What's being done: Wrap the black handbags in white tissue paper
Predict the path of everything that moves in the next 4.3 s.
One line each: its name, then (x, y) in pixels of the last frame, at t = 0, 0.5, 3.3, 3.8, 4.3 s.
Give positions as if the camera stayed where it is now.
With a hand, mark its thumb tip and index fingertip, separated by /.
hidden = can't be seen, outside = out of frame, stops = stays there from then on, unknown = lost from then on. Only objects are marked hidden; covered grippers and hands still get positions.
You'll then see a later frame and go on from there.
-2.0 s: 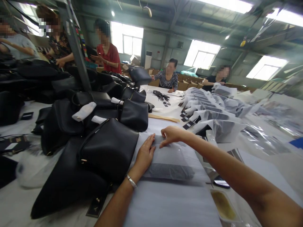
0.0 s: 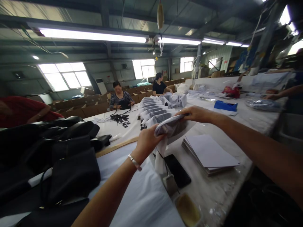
tissue-wrapped black handbag: (172, 127) (175, 124) (171, 125) (168, 125) (165, 126)
left hand: (164, 136)/(162, 128) (170, 126)/(170, 127) (160, 129)/(158, 123) (150, 151)/(152, 139) (43, 226)/(51, 208)
right hand: (181, 120)/(174, 117) (184, 117)/(181, 115) (161, 133)/(164, 132) unknown

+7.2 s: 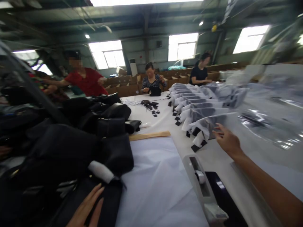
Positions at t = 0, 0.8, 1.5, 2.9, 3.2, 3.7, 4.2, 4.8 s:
black leather handbag: (98, 202) (98, 202) (102, 208) (78, 192) (82, 153) (68, 121) (61, 123) (61, 123)
black leather handbag: (116, 153) (116, 153) (116, 153) (139, 134) (158, 133) (170, 156) (163, 187) (158, 194)
left hand: (102, 202)/(103, 187) outside outside/(54, 214) (31, 207)/(44, 185) (52, 160)/(55, 153) (45, 117)/(30, 119) (108, 166)/(118, 157) outside/(126, 215)
right hand: (212, 133)/(213, 125) outside (133, 171)/(134, 167) (149, 142)/(148, 140) (164, 143)/(160, 140) (182, 160)/(179, 154) (184, 168)/(179, 168) (174, 165)/(173, 162)

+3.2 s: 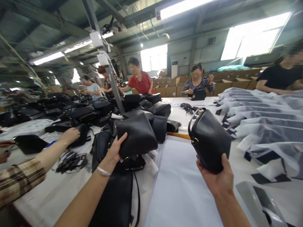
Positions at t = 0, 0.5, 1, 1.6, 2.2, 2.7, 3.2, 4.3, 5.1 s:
black leather handbag: (136, 136) (131, 110) (127, 110) stops
black leather handbag: (211, 141) (224, 171) (211, 199) (205, 203) (195, 196) (195, 200) (199, 188) (197, 183) (194, 195)
left hand: (128, 134)/(127, 130) (123, 105)/(115, 104) (163, 153)/(167, 149) (167, 208)/(169, 201) outside (162, 220)/(166, 212) (178, 224)/(181, 207) (180, 188)/(175, 172) outside/(195, 201)
right hand: (221, 153)/(212, 148) (248, 182)/(239, 174) (250, 193)/(238, 190) (231, 183)/(226, 179) outside outside outside (223, 219)/(225, 201) outside

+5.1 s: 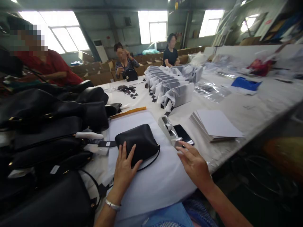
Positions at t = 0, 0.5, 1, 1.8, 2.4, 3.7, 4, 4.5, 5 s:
black leather handbag: (137, 144) (138, 144) (138, 146) (141, 147) stops
white tissue paper sheet: (151, 173) (151, 173) (151, 173) (133, 129) (135, 130) (145, 169) (150, 171) (148, 172) (147, 174)
left hand: (139, 159)/(136, 145) (139, 160)/(135, 146) (137, 162)/(134, 147) (143, 163)/(135, 149) (116, 140)/(105, 129) (131, 147)/(131, 136) (142, 154)/(140, 142) unknown
right hand: (181, 154)/(176, 147) (191, 165)/(187, 160) (144, 122)/(146, 122) (134, 116)/(133, 117) (137, 125)/(134, 127) (145, 141)/(136, 142) (149, 150)/(144, 149) (169, 202)/(160, 196) (158, 176)/(155, 176)

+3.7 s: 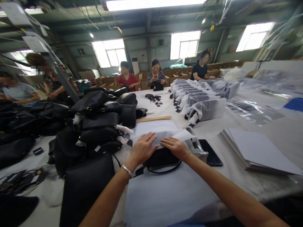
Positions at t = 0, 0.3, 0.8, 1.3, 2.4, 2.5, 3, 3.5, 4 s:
white tissue paper sheet: (163, 173) (169, 179) (165, 181) (166, 182) (161, 153) (161, 153) (160, 149) stops
left hand: (157, 146)/(158, 137) (163, 157)/(163, 145) unknown
right hand: (168, 146)/(160, 144) (172, 154)/(167, 152) (187, 214)/(178, 203) (181, 179)/(177, 179) (169, 144)/(166, 143) (169, 143)/(167, 141) (165, 136)/(166, 135) (164, 135)/(165, 134) (168, 133)/(168, 131)

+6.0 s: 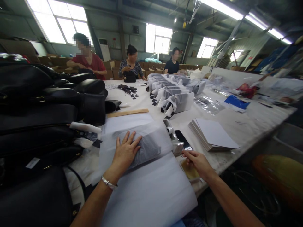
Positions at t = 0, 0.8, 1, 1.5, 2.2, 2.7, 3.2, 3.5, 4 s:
black leather handbag: (142, 149) (136, 145) (133, 141) (133, 143) (138, 154) (135, 155) (132, 154) (130, 154) (108, 157)
white tissue paper sheet: (139, 146) (138, 148) (138, 147) (139, 148) (138, 148) (137, 148) (137, 147) (136, 147) (133, 150)
right hand: (183, 150)/(182, 153) (146, 130)/(149, 129) (144, 130)/(147, 128) (146, 124)/(148, 121) (175, 137)/(174, 139) (186, 146)/(184, 145) (186, 150)/(186, 152) (192, 144)/(184, 142) (127, 139)/(130, 139)

